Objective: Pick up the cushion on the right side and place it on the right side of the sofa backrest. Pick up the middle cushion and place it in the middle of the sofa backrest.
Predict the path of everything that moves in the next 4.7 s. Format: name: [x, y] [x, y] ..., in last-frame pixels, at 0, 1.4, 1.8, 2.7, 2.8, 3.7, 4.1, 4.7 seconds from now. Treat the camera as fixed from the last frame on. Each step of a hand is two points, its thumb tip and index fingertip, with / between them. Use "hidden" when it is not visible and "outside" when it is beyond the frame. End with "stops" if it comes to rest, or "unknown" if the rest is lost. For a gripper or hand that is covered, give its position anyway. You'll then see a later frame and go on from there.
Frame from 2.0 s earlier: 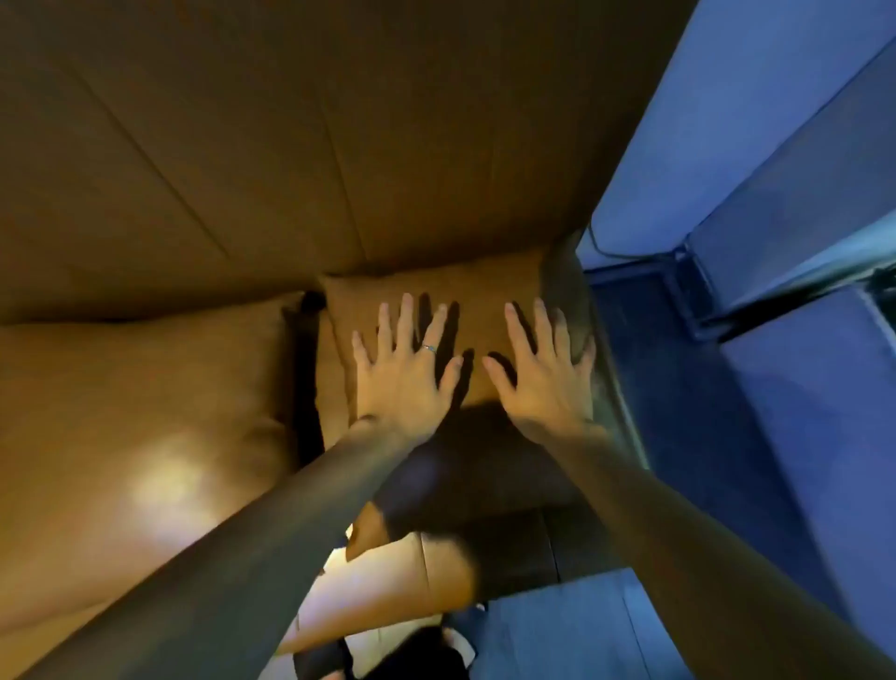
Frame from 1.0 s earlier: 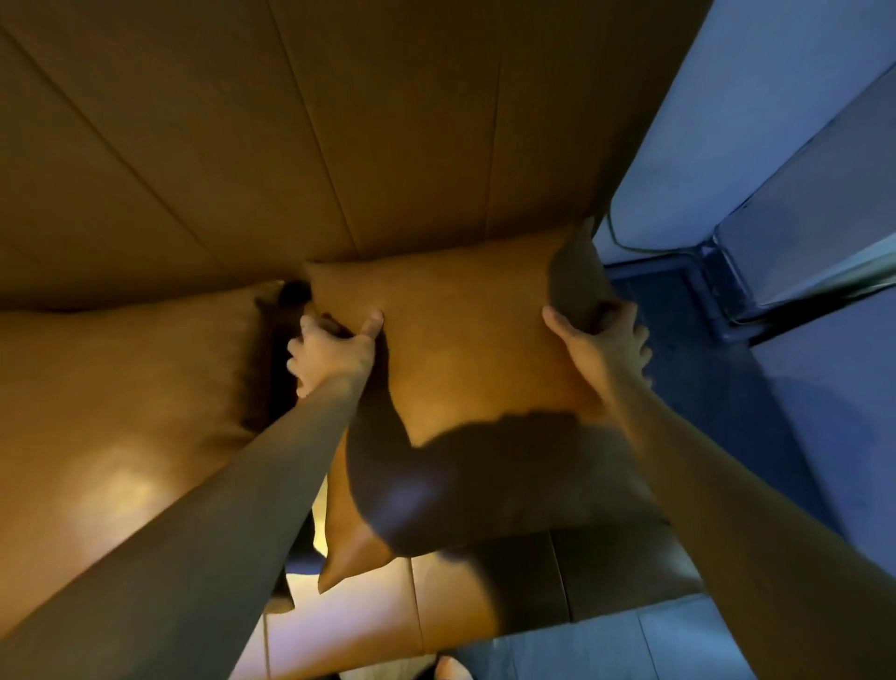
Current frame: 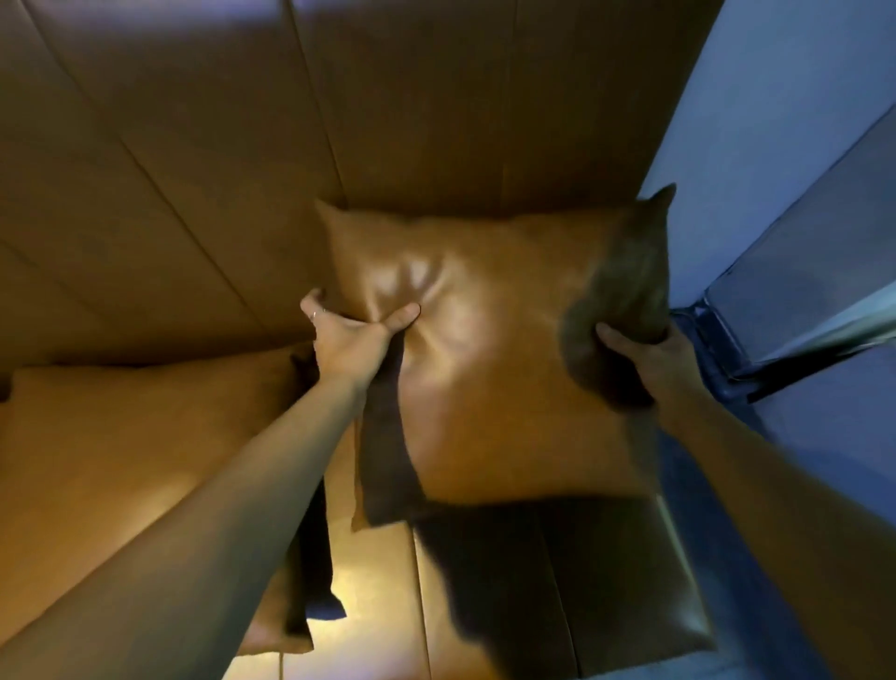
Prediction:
brown leather cushion: [504, 358] [504, 276] [522, 275] stops
brown leather cushion: [140, 484] [140, 484] [140, 484] [153, 494] [157, 493] [158, 333] stops
left hand: [415, 302]/[338, 293] [393, 217]/[341, 219] [174, 234]/[154, 230] [68, 413]/[62, 394] [67, 414]/[46, 397] outside outside outside
right hand: [597, 328]/[630, 311] [602, 209]/[684, 183] [355, 282]/[391, 195] [165, 412]/[198, 381] [180, 408]/[218, 380] [154, 264]/[286, 260] [174, 243]/[295, 250] [130, 242]/[198, 181]

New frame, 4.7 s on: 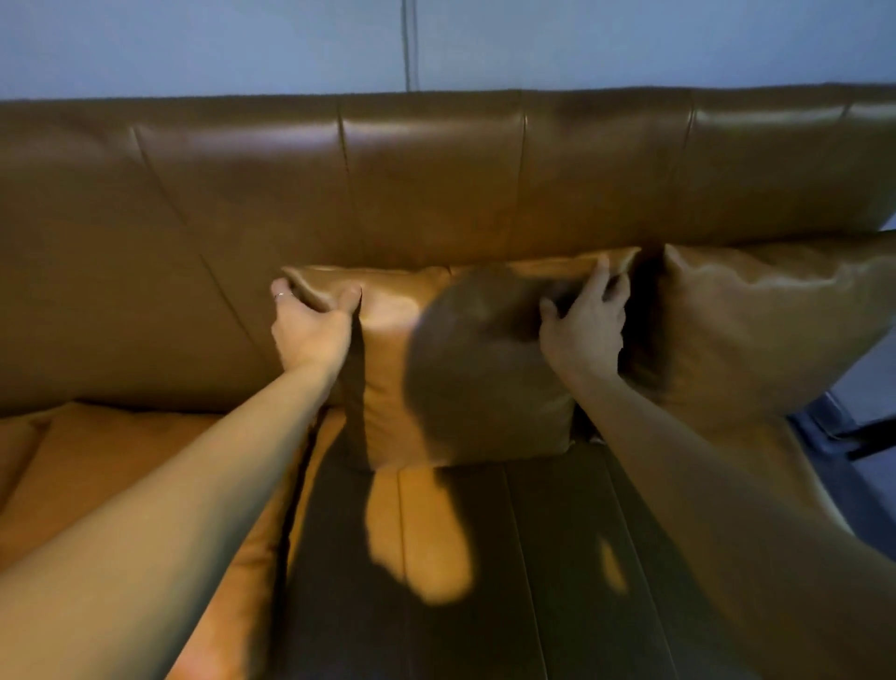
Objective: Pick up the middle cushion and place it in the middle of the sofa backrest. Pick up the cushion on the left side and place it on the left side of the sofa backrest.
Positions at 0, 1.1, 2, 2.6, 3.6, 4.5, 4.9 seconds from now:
brown leather cushion: [140, 519] [140, 519] [156, 548] [132, 386] [136, 398] [146, 392] [146, 392]
brown leather cushion: [17, 451] [17, 451] [17, 451] [17, 451] [17, 451] [17, 451] outside
left hand: [347, 277]/[276, 272] [51, 502]/[24, 506] [65, 450]/[24, 456] outside outside outside outside
right hand: [535, 296]/[597, 253] [182, 507]/[248, 462] [221, 441]/[288, 444] [190, 364]/[262, 326] [100, 377]/[166, 311] outside outside/[32, 448]

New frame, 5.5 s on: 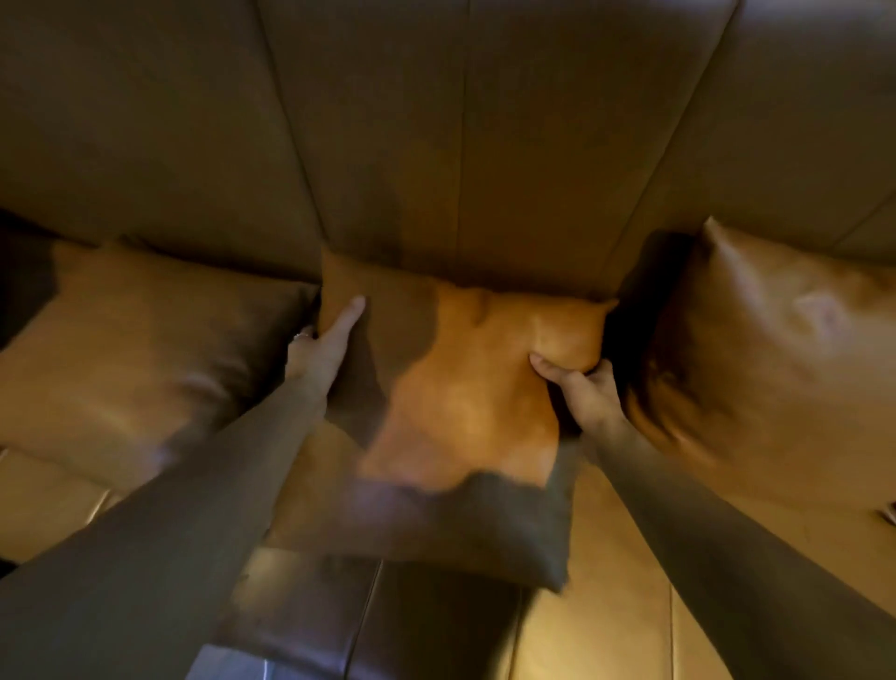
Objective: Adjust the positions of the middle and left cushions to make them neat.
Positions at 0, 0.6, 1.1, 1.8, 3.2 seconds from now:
brown leather cushion: [441, 414] [454, 302] [453, 304] [481, 305] [481, 305]
left hand: [360, 294]/[332, 326] [361, 183]/[313, 226] [362, 191]/[316, 218] [50, 201]/outside [50, 220]/[37, 281]
right hand: [526, 351]/[575, 353] [531, 270]/[615, 240] [530, 266]/[621, 249] [277, 303]/[327, 213] [194, 280]/[262, 287]

